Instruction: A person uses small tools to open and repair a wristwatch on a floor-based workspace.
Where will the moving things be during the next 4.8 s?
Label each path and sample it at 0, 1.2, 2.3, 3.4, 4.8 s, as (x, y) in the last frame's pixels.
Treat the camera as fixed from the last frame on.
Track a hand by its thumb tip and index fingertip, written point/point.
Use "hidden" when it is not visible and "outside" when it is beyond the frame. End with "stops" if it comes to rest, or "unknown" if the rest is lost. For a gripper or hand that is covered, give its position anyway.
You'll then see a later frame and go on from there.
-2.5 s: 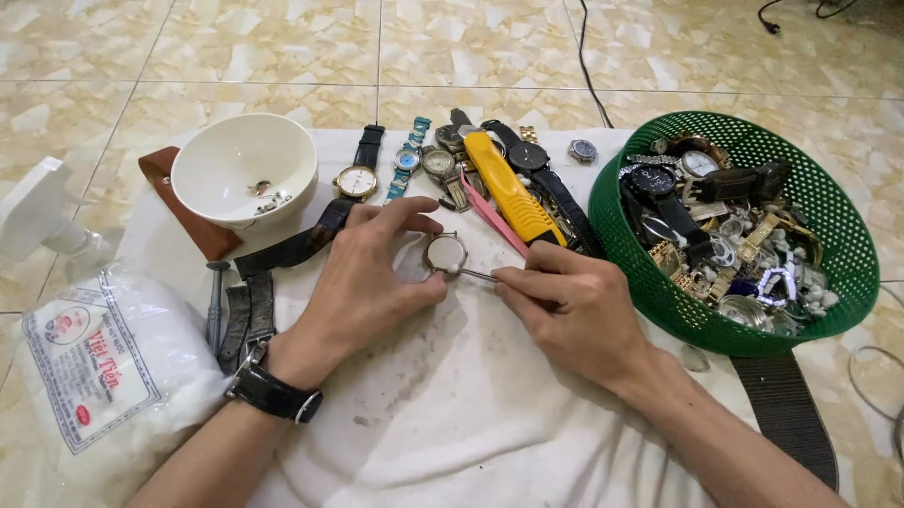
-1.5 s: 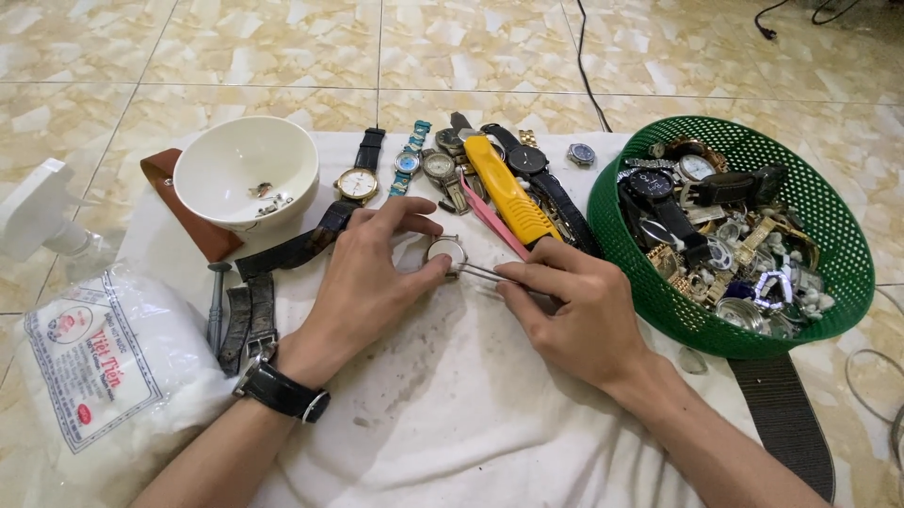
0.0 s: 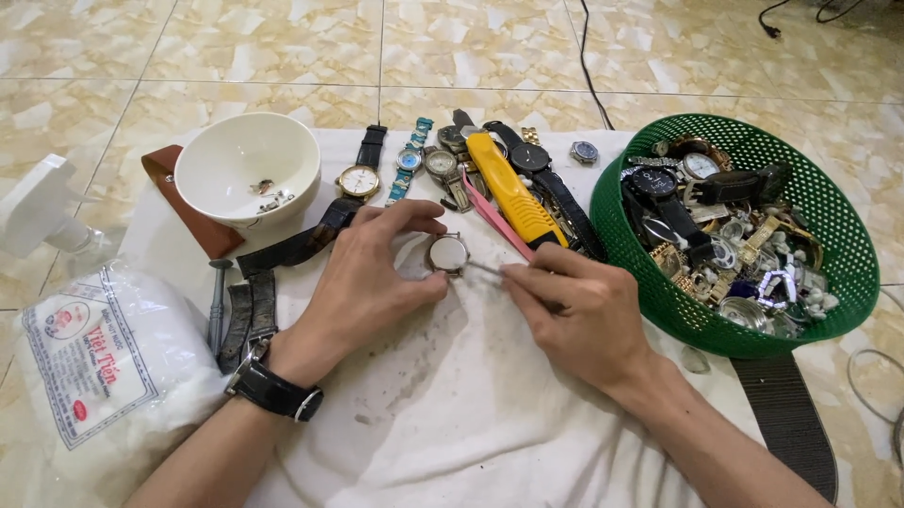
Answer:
right hand: (514, 273)/(502, 279) (510, 278)/(498, 283) (503, 278)/(495, 290) (489, 271)/(484, 275) (509, 262)/(506, 271)

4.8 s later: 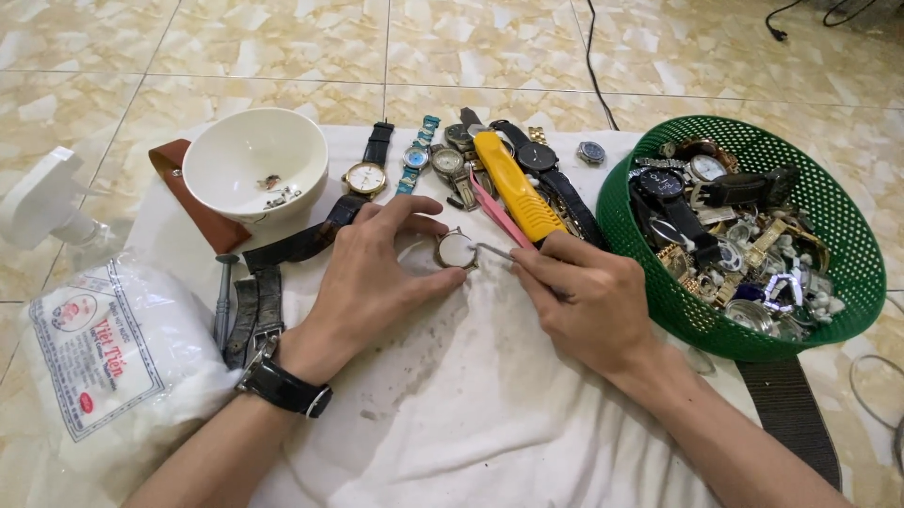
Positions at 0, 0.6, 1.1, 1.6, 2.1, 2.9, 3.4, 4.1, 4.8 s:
metal tweezers: (501, 254) (489, 250) (473, 249) (465, 246) (469, 248) (478, 244) (475, 248) (473, 262) (481, 249)
right hand: (517, 258)/(514, 268) (499, 254)/(495, 260) (485, 258)/(482, 266) (475, 255)/(482, 265) (488, 255)/(490, 263) (491, 251)/(492, 262) (492, 254)/(491, 265) (493, 270)/(491, 274) (500, 259)/(486, 253)

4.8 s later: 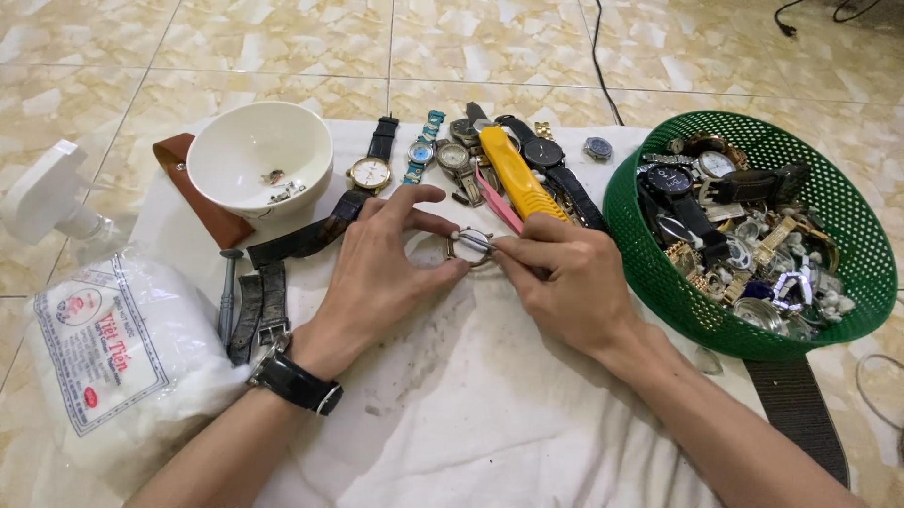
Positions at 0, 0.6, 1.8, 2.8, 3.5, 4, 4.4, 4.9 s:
right hand: (504, 255)/(490, 249) (490, 255)/(489, 259) (492, 256)/(489, 268) (489, 259)/(488, 266) (494, 263)/(492, 249) (489, 263)/(487, 252) (489, 257)/(488, 257) (493, 261)/(494, 264)

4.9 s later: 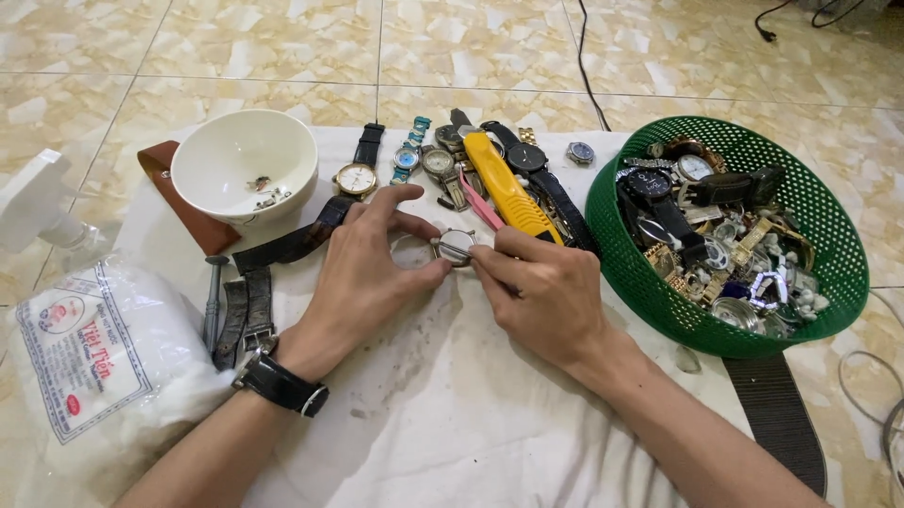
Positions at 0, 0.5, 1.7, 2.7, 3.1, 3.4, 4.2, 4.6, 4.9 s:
metal tweezers: (465, 254) (477, 245) (478, 246) (475, 243) (484, 237) (478, 242) (476, 247) (474, 254) (486, 233)
left hand: (445, 269)/(422, 194) (458, 267)/(425, 193) (453, 260)/(426, 196) (452, 252)/(420, 190) (451, 253)/(417, 182) (447, 254)/(414, 182) (450, 252)/(416, 182) (448, 254)/(421, 186) (448, 249)/(447, 224)
right hand: (477, 266)/(479, 269) (484, 252)/(486, 257) (489, 258)/(478, 247) (489, 250)/(475, 245) (499, 242)/(484, 240) (492, 250)/(480, 251) (488, 253)/(482, 261) (482, 262)/(477, 265) (500, 239)/(486, 235)

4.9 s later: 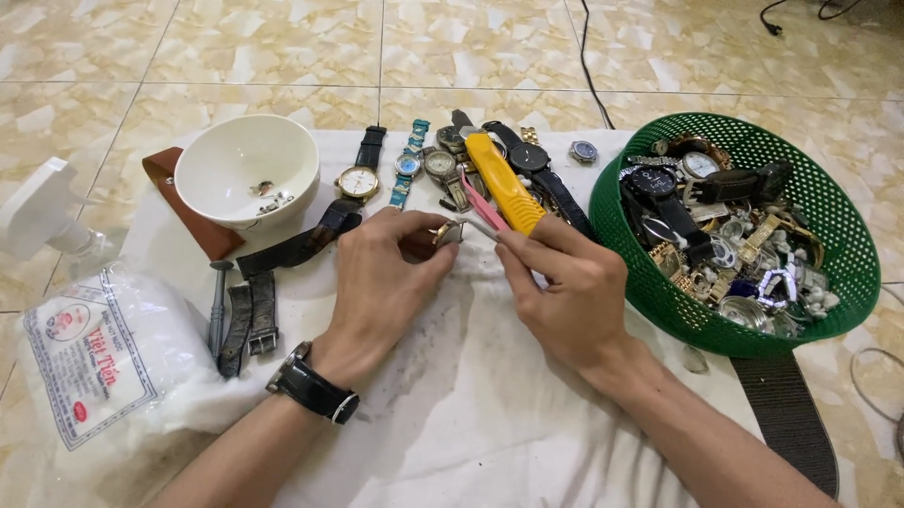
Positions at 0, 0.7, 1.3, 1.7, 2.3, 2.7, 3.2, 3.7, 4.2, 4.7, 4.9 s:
round watch case with white face: (448, 234) (450, 236) (450, 232) (449, 235) (450, 233) (446, 234) (446, 232) (446, 229) (437, 216) stops
left hand: (451, 251)/(449, 226) (453, 244)/(451, 228) (450, 244)/(446, 223) (449, 247)/(447, 224) (450, 247)/(448, 223) (448, 250)/(444, 229) (447, 247)/(447, 227) (448, 245)/(446, 223) (438, 226)/(438, 214) stops
right hand: (503, 241)/(489, 237) (493, 254)/(483, 257) (497, 247)/(478, 242) (501, 244)/(487, 235) (495, 248)/(481, 245) (502, 243)/(486, 238) (496, 241)/(484, 240) (492, 242)/(482, 250) (498, 246)/(483, 233) (493, 257)/(477, 242) (492, 255)/(481, 241)

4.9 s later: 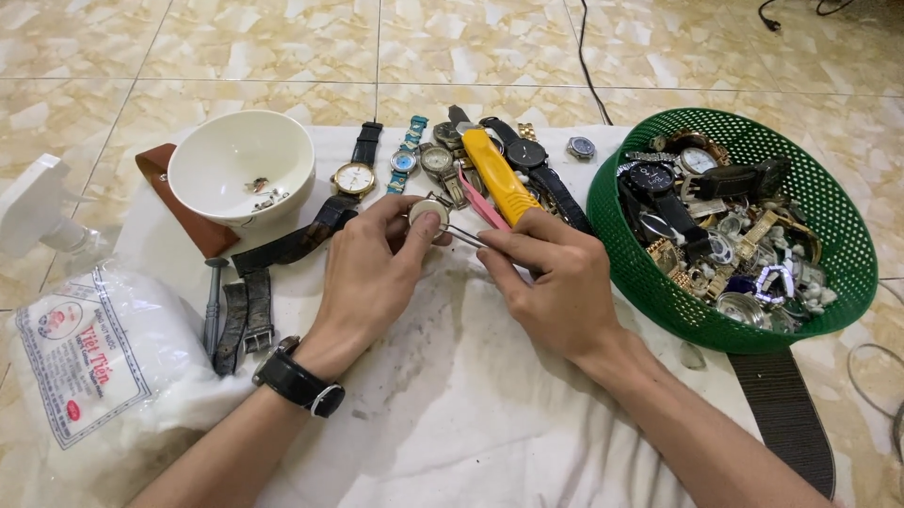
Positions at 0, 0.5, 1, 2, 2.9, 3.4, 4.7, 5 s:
round watch case with white face: (428, 216) (429, 217) (441, 224) stops
metal tweezers: (475, 241) (473, 243) (475, 234) (480, 233) (476, 233) (490, 225) (479, 228) (475, 233)
left hand: (434, 217)/(436, 210) (434, 214)/(439, 210) (441, 231)/(445, 225) (443, 234)/(448, 221) (444, 235)/(444, 223) (444, 234)/(442, 222) (450, 236)/(438, 224) (450, 239)/(436, 230)
right hand: (488, 252)/(476, 237) (488, 253)/(472, 241) (489, 247)/(473, 230) (495, 239)/(479, 235) (488, 238)/(477, 252) (502, 231)/(490, 233) (493, 237)/(480, 227) (487, 239)/(474, 236)

